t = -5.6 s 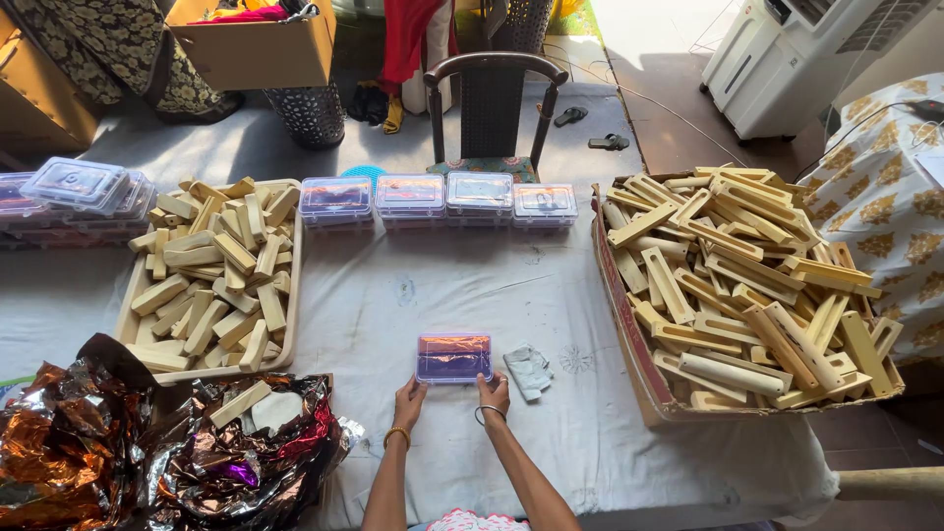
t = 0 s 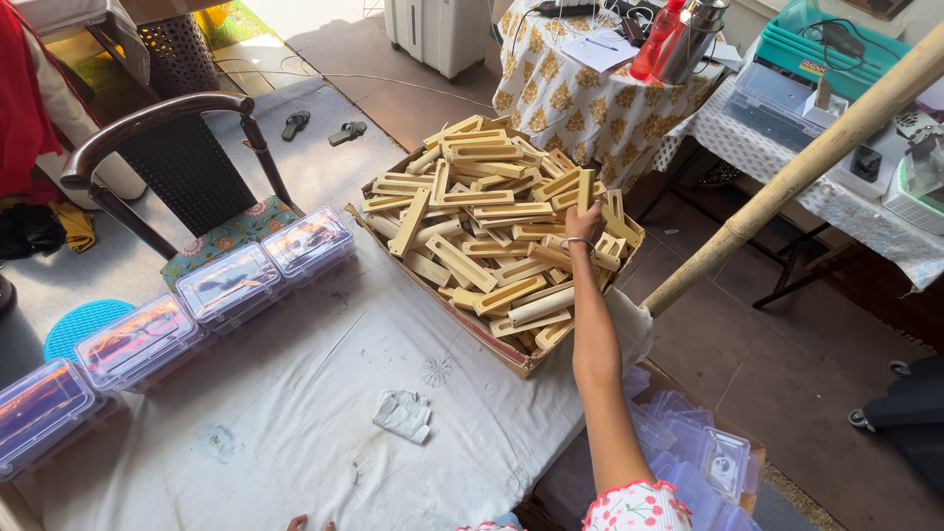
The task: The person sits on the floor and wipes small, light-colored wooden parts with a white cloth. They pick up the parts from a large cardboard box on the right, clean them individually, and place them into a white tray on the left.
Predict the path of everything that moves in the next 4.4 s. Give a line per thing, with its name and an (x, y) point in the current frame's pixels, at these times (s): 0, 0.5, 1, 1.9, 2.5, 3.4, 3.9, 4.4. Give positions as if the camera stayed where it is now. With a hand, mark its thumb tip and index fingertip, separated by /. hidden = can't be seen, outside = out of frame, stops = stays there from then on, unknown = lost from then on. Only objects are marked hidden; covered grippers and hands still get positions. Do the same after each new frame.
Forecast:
slotted wooden holder: (586, 192) (557, 198) (508, 217) (305, 521) (298, 514) (302, 513) (303, 508) (301, 505)
slotted wooden holder: hidden hidden (506, 240) (358, 385) (383, 394) stops
small white cloth: (403, 416) (403, 416) (403, 416) (403, 416) (374, 415) (374, 408) stops
right hand: (576, 203)/(591, 195) (533, 200)/(553, 196) (497, 242)/(505, 242) (370, 398)/(365, 371) (366, 430)/(364, 402) stops

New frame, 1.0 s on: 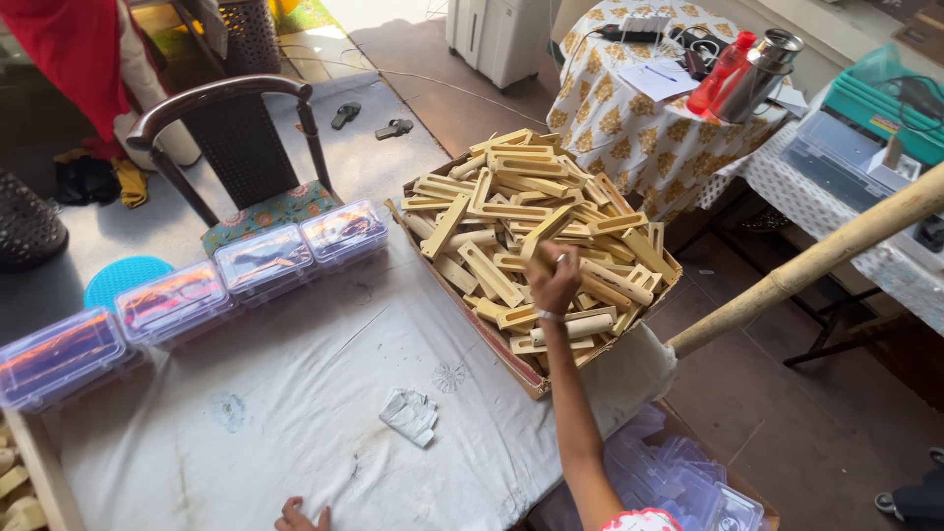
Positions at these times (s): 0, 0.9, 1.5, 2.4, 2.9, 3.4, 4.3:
slotted wooden holder: (547, 232) (306, 500) (300, 492) (304, 492) (306, 487) stops
slotted wooden holder: (543, 254) (375, 375) (399, 388) stops
small white cloth: (409, 417) (409, 417) (385, 407) (385, 401) (385, 401) (381, 399) (363, 420)
left hand: (328, 496)/(294, 485) (318, 522)/(304, 514) (306, 522)/(282, 504) outside/(285, 507) (312, 525)/(287, 502) (311, 520)/(287, 498) (298, 520)/(271, 504)
right hand: (533, 255)/(541, 256) (384, 390)/(383, 362) (376, 421)/(378, 393) (376, 427)/(381, 386) (376, 427)/(382, 386) (375, 425)/(381, 387) (358, 437)/(358, 423)

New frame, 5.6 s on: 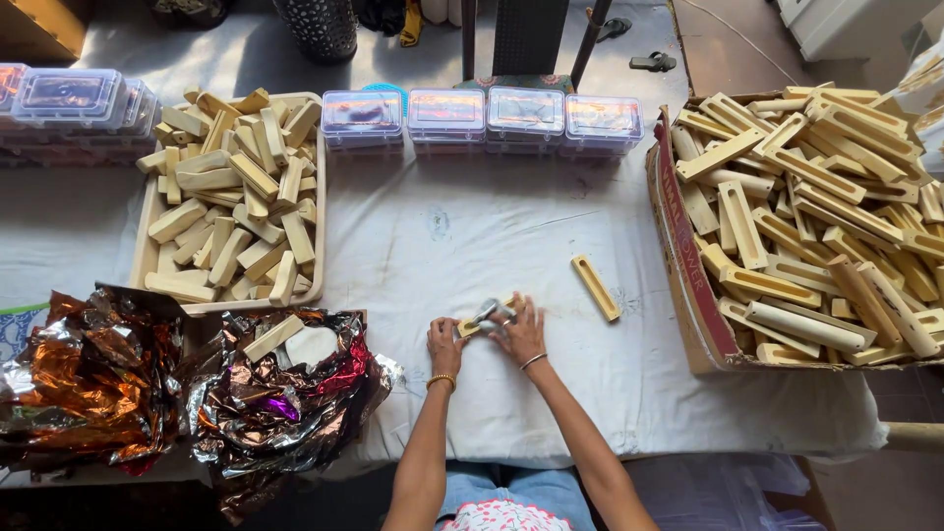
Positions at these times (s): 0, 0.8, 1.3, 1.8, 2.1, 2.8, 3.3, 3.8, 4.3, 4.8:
slotted wooden holder: (484, 317) (490, 320) (493, 319) (489, 318) (493, 320) (492, 321) (493, 319) (491, 319) (493, 315) (507, 311)
small white cloth: (496, 313) (501, 318) (485, 326) (492, 318) (496, 323) (516, 312) (488, 319) (512, 310) (480, 321) (511, 307)
left hand: (466, 342)/(458, 324) (470, 340)/(458, 323) (467, 340)/(458, 323) (469, 341)/(458, 324) (472, 341)/(458, 325) (475, 340)/(462, 324) (473, 340)/(459, 326) (474, 340)/(459, 324) (472, 337)/(459, 322) (472, 319)/(480, 314)
right hand: (488, 335)/(493, 314) (479, 328)/(493, 314) (467, 337)/(481, 321) (490, 334)/(490, 318) (499, 332)/(495, 318) (497, 317)/(511, 309) (474, 340)/(485, 322) (494, 331)/(504, 311) (489, 322)/(491, 310) (497, 318)/(498, 293)

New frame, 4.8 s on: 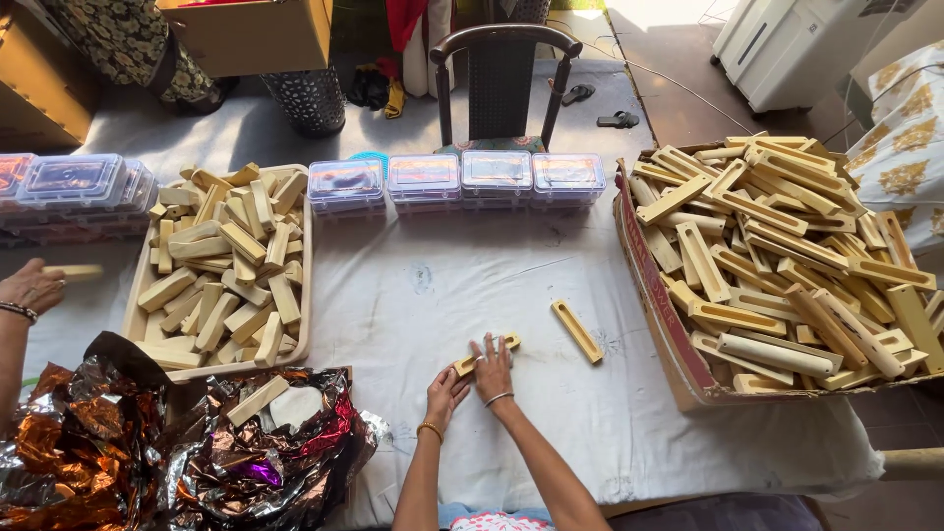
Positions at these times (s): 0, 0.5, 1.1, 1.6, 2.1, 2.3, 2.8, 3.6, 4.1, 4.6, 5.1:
small white cloth: (488, 350) (503, 342) (474, 358) (461, 360) (511, 332) (489, 345) (474, 354) (495, 340) (472, 365) (503, 335) (481, 352)
left hand: (451, 364)/(459, 359) (443, 364)/(459, 361) (432, 365)/(457, 360) (426, 368)/(452, 361) (430, 364)/(459, 359) stops
right hand: (475, 361)/(474, 336) (486, 365)/(492, 332) (461, 383)/(465, 351) (443, 382)/(457, 353) (487, 352)/(500, 320) (461, 376)/(475, 341) (463, 383)/(462, 346) (476, 370)/(482, 332) (454, 400)/(469, 356) (465, 362)/(497, 328) (472, 376)/(475, 346)

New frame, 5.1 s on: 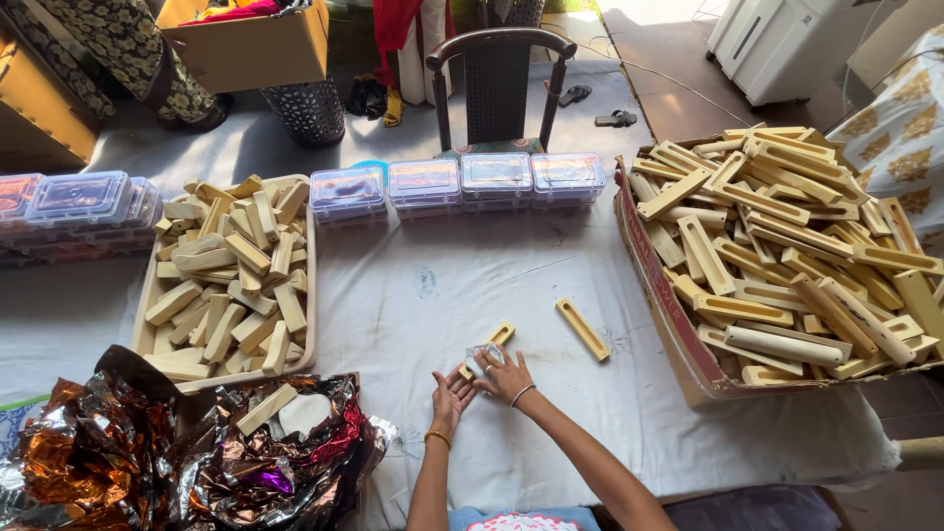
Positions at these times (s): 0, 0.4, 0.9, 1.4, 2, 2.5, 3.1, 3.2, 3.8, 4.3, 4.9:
slotted wooden holder: (487, 350) (487, 353) (489, 351) (490, 350) (493, 351) (494, 350) (486, 353) (485, 352) (491, 361) (499, 362) (499, 365)
small white cloth: (482, 358) (506, 333) (495, 352) (490, 355) (477, 359) (492, 341) (492, 334) (497, 327) (491, 351) (469, 376) (514, 356)
left hand: (431, 368)/(462, 362) (434, 366)/(464, 360) (433, 367)/(464, 362) (435, 365)/(466, 361) (437, 368)/(466, 365) (442, 365)/(470, 362) (467, 367)/(469, 360) (469, 368)/(469, 362) (476, 379)/(469, 365) (473, 384)/(471, 377) (462, 370)/(465, 361)
right hand: (474, 383)/(476, 353) (475, 362)/(500, 328) (483, 377)/(485, 350) (473, 368)/(490, 347) (470, 399)/(463, 361) (464, 375)/(482, 336) (483, 359)/(474, 335) (491, 350)/(480, 327) (498, 358)/(487, 346) (476, 390)/(464, 365) (511, 373)/(512, 342)

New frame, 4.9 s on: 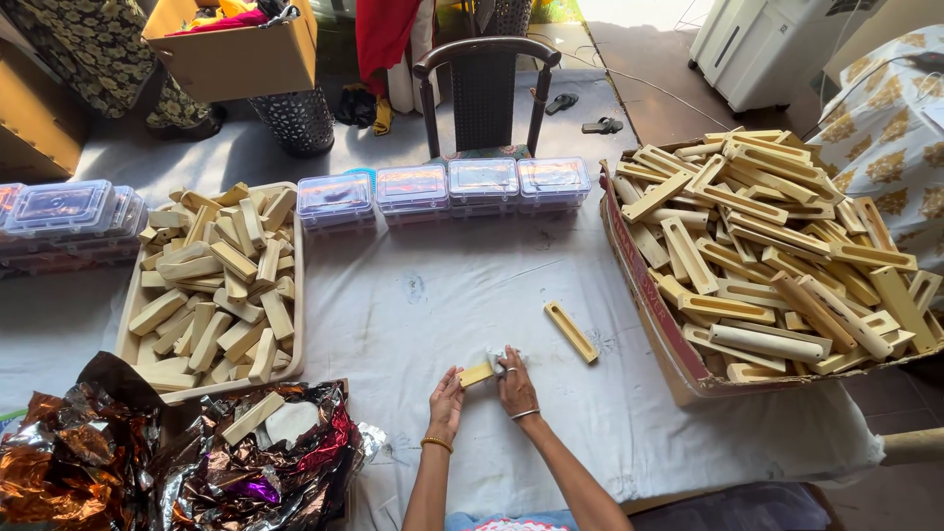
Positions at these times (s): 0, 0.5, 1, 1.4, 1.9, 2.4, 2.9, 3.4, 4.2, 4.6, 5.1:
small white cloth: (504, 360) (481, 367) (470, 378) (499, 359) (471, 374) (512, 344) (477, 375) (520, 345) (521, 343) (474, 376) (502, 353)
left hand: (454, 374)/(456, 365) (448, 379)/(460, 372) (435, 376)/(459, 378) (460, 381)/(464, 373) (440, 371)/(463, 374) (467, 380)/(466, 369) (461, 387)/(451, 364) (476, 389)/(457, 365) (477, 388)/(461, 367) (473, 391)/(458, 364) (479, 382)/(475, 369)
right hand: (502, 377)/(503, 346) (482, 381)/(469, 356) (451, 393)/(449, 366) (474, 381)/(473, 352) (452, 399)/(448, 370) (493, 358)/(496, 336) (462, 392)/(450, 376) (498, 357)/(492, 345) (508, 360)/(493, 339) (483, 395)/(458, 373) (505, 365)/(492, 342)

